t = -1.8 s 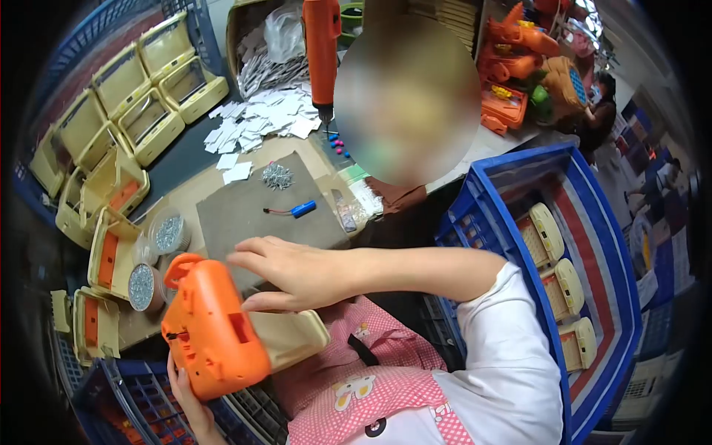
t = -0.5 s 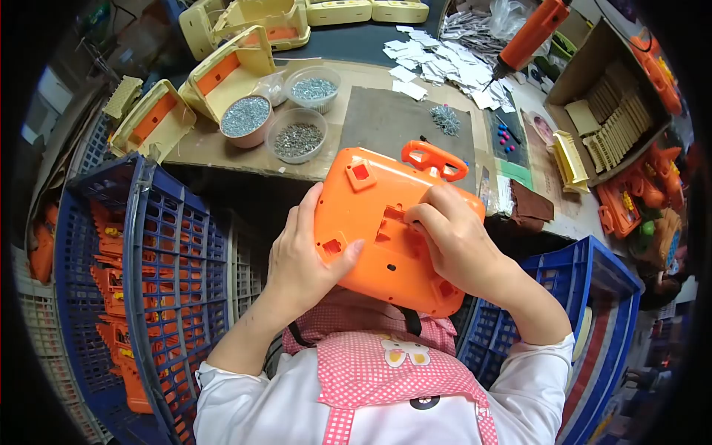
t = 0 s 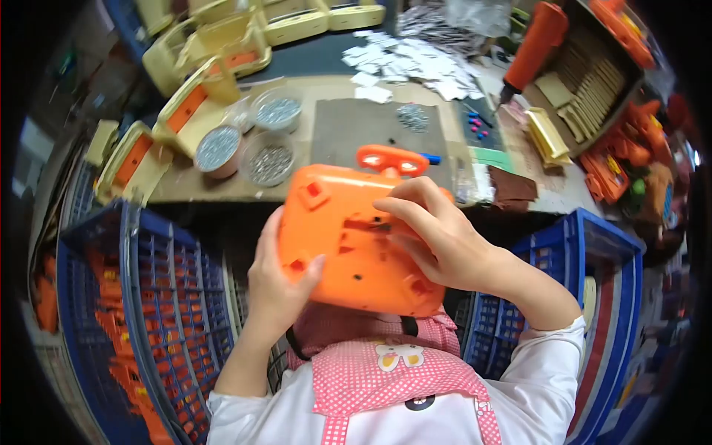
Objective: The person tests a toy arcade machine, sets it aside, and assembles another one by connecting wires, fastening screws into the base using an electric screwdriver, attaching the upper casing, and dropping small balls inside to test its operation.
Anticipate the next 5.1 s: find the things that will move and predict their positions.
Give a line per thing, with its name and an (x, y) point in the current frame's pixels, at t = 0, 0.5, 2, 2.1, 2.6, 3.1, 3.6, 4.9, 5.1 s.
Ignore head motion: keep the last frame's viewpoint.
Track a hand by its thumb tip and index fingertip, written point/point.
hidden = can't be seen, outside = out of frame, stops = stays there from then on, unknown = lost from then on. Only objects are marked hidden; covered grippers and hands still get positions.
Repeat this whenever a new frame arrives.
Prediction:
assembled cream and orange toy arcade machine: (365, 239) (343, 160) (597, 159) (598, 159) (587, 159) stops
orange toy base with handle and toothed column: hidden hidden hidden hidden hidden (110, 276) (110, 276) (89, 222) (333, 196)
left hand: (321, 261)/(282, 209) (251, 200)/(294, 191) (411, 203)/(416, 199) (401, 202)/(407, 199) (377, 204)/(385, 199) (296, 166)/(288, 161) (91, 304)/(92, 300) unknown
right hand: (399, 239)/(380, 208) (528, 271)/(526, 168) (609, 150)/(628, 138) (614, 149)/(631, 142) (609, 150)/(621, 145) (672, 118)/(666, 103) (414, 115)/(411, 112) (378, 242)/(375, 179) (419, 246)/(423, 193)

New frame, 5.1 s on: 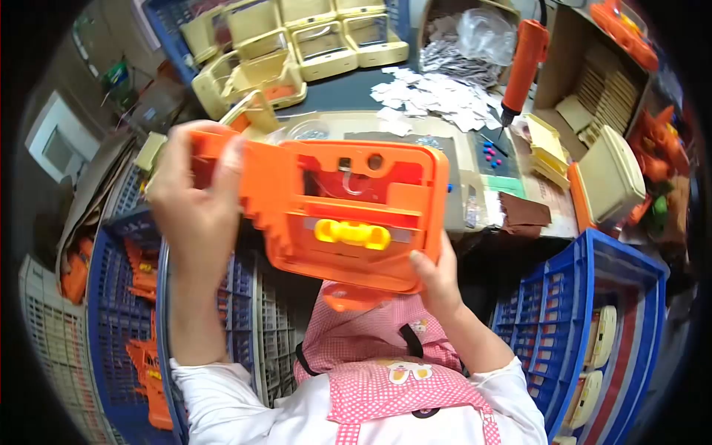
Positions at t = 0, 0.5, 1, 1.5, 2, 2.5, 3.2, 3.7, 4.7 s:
orange toy base with handle and toothed column: (345, 214) (404, 212) (383, 189) (364, 200) (378, 211) (404, 200) (381, 237) (379, 249) (375, 238)
left hand: (229, 142)/(219, 138) (349, 204)/(365, 196) (329, 190)/(345, 184) (291, 210)/(314, 198) (292, 196)/(325, 196) (302, 186)/(331, 186) (313, 209)/(324, 176) (328, 208)/(328, 196) (373, 227)/(380, 216)
right hand: (403, 253)/(417, 212) (482, 215)/(456, 205) (405, 250)/(431, 229) (383, 257)/(402, 239) (439, 176)/(416, 180) (495, 179)/(465, 160) (448, 203)/(440, 182) (422, 167)/(423, 163) (402, 222)/(398, 211)

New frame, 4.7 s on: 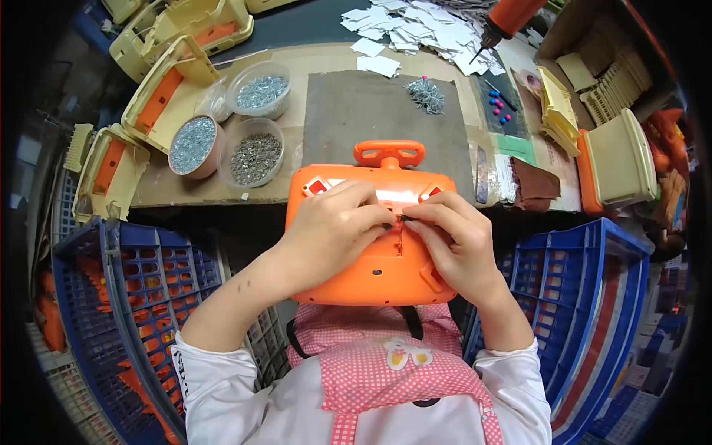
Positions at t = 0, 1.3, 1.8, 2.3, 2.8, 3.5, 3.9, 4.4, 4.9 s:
orange toy base with handle and toothed column: (374, 236) (373, 233) (367, 233) (370, 233) (371, 158) (387, 155) stops
blue battery with wire connector: (452, 152) (452, 152) (452, 152) (459, 220) hidden hidden hidden hidden hidden
cream upper casing with clear window and score display: (204, 24) (204, 24) (204, 24) (204, 24) (204, 24) (204, 24) (204, 24) outside (355, 10)
left hand: (375, 231)/(385, 215) (378, 233)/(377, 221) (319, 209)/(318, 185) (295, 240)/(295, 205) (282, 187)/(279, 157) (319, 138)/(310, 121) (232, 41)/(216, 19) outside outside
right hand: (418, 224)/(414, 211) (403, 231)/(404, 224) (391, 289)/(378, 271) (470, 241)/(463, 224) (476, 152)/(460, 140) (383, 104)/(375, 102) (436, 75)/(431, 69) (497, 81)/(494, 77) (431, 41)/(405, 61)

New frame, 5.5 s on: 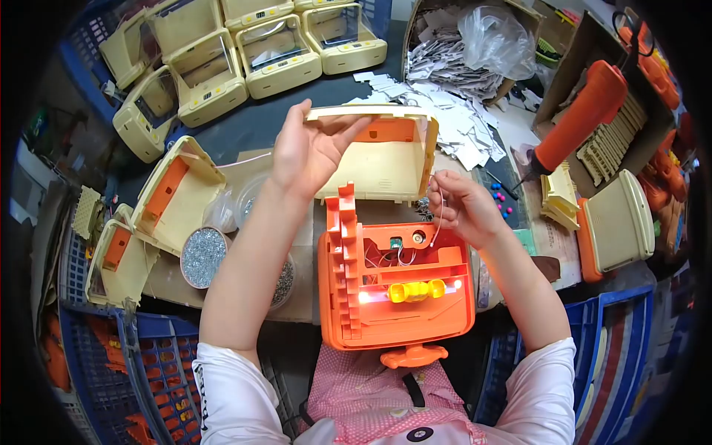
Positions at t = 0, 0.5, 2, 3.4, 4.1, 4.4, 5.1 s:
cream upper casing with clear window and score display: (373, 150) (381, 164) (364, 171) stops
left hand: (312, 103)/(345, 109) (326, 115)/(362, 119) (325, 288)/(319, 250) (329, 288)/(321, 251) (330, 288)/(323, 252) (326, 296)/(320, 269) (348, 301)/(341, 302)
right hand: (439, 173)/(436, 185) (426, 233)/(434, 235) (402, 246)/(405, 242) (403, 246)/(407, 240) (404, 241)/(397, 237) (425, 247)/(423, 236) (494, 262)/(495, 245)

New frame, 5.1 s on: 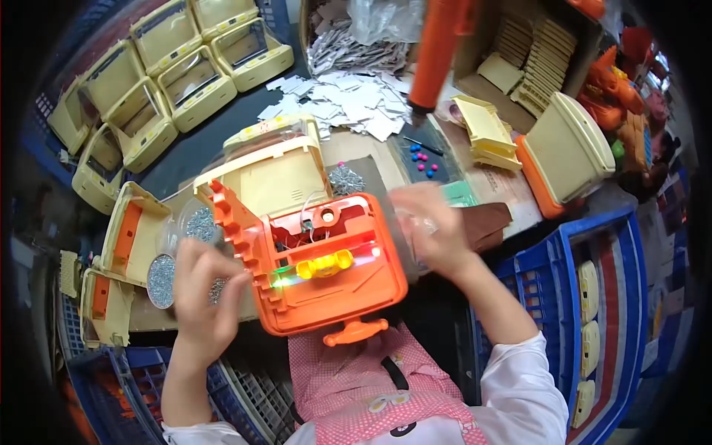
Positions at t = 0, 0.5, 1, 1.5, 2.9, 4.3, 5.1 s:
cream upper casing with clear window and score display: (267, 167) (267, 167) (267, 167) (267, 167) (274, 128) (299, 204) (305, 215)
cream pegboard panel: (487, 131) (489, 137) (428, 162) (297, 204) (310, 218) (310, 218) (311, 235)
left hand: (242, 279)/(231, 279) (207, 332)/(209, 334) (288, 289)/(238, 239) (288, 287)/(242, 244) (196, 183)/(200, 159) (262, 268)/(256, 244) (304, 328)/(255, 291)
right hand: (401, 218)/(395, 200) (498, 121)/(503, 115) (511, 156)/(497, 125) (312, 152)/(313, 148) (332, 110)/(302, 129) (384, 218)/(373, 187) (441, 157)/(406, 122)

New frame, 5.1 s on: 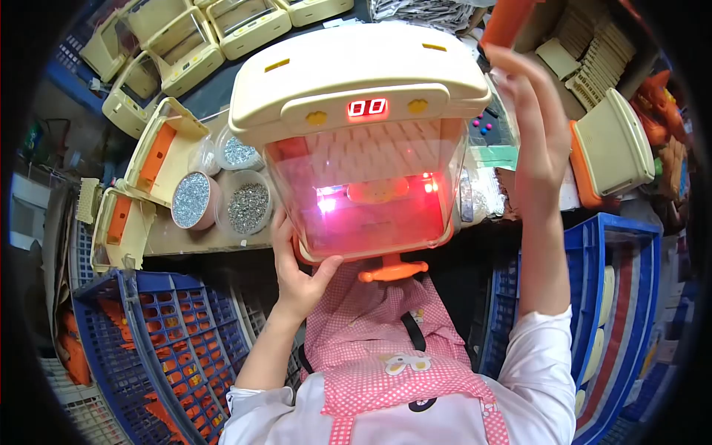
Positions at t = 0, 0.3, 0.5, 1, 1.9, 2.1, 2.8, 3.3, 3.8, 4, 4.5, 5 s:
orange toy base with handle and toothed column: (373, 206) (373, 206) (370, 205) (345, 200) (359, 201) (377, 201) (372, 221) (379, 200) (369, 166) (370, 167) (353, 112) (366, 233)
blue battery with wire connector: hidden hidden hidden hidden hidden hidden hidden hidden hidden hidden (349, 269) (395, 367)
cream upper casing with clear window and score display: (363, 139) (358, 143) (355, 145) (322, 134) (349, 140) (378, 139) (382, 133) (377, 141) (338, 67) (340, 68) (248, 45) (339, 368)
cream pegboard panel: (373, 154) (371, 153) (369, 157) (356, 155) (370, 157) (388, 157) (386, 156) (384, 155) (348, 66) (348, 64) hidden hidden
left hand: (341, 259)/(294, 212) (342, 258)/(301, 215) (337, 265)/(292, 215) (244, 142)/(285, 89) (285, 179)/(286, 140) (299, 194)/(288, 157) (301, 222)/(294, 186) (297, 212)/(289, 176) (264, 148)/(284, 122) (262, 147)/(286, 124) (135, 161)/(206, 86) (204, 206)/(224, 162)
right hand: (531, 89)/(495, 56) (425, 50)/(414, 39) (447, 48)/(415, 31) (309, 51)/(348, 51) (456, 103)/(455, 29) (490, 159)/(480, 128) (232, 204)/(196, 110) (466, 198)/(454, 174) (454, 129)/(449, 120) (457, 130)/(447, 118) (566, 65)/(467, 22) (520, 188)/(452, 128)

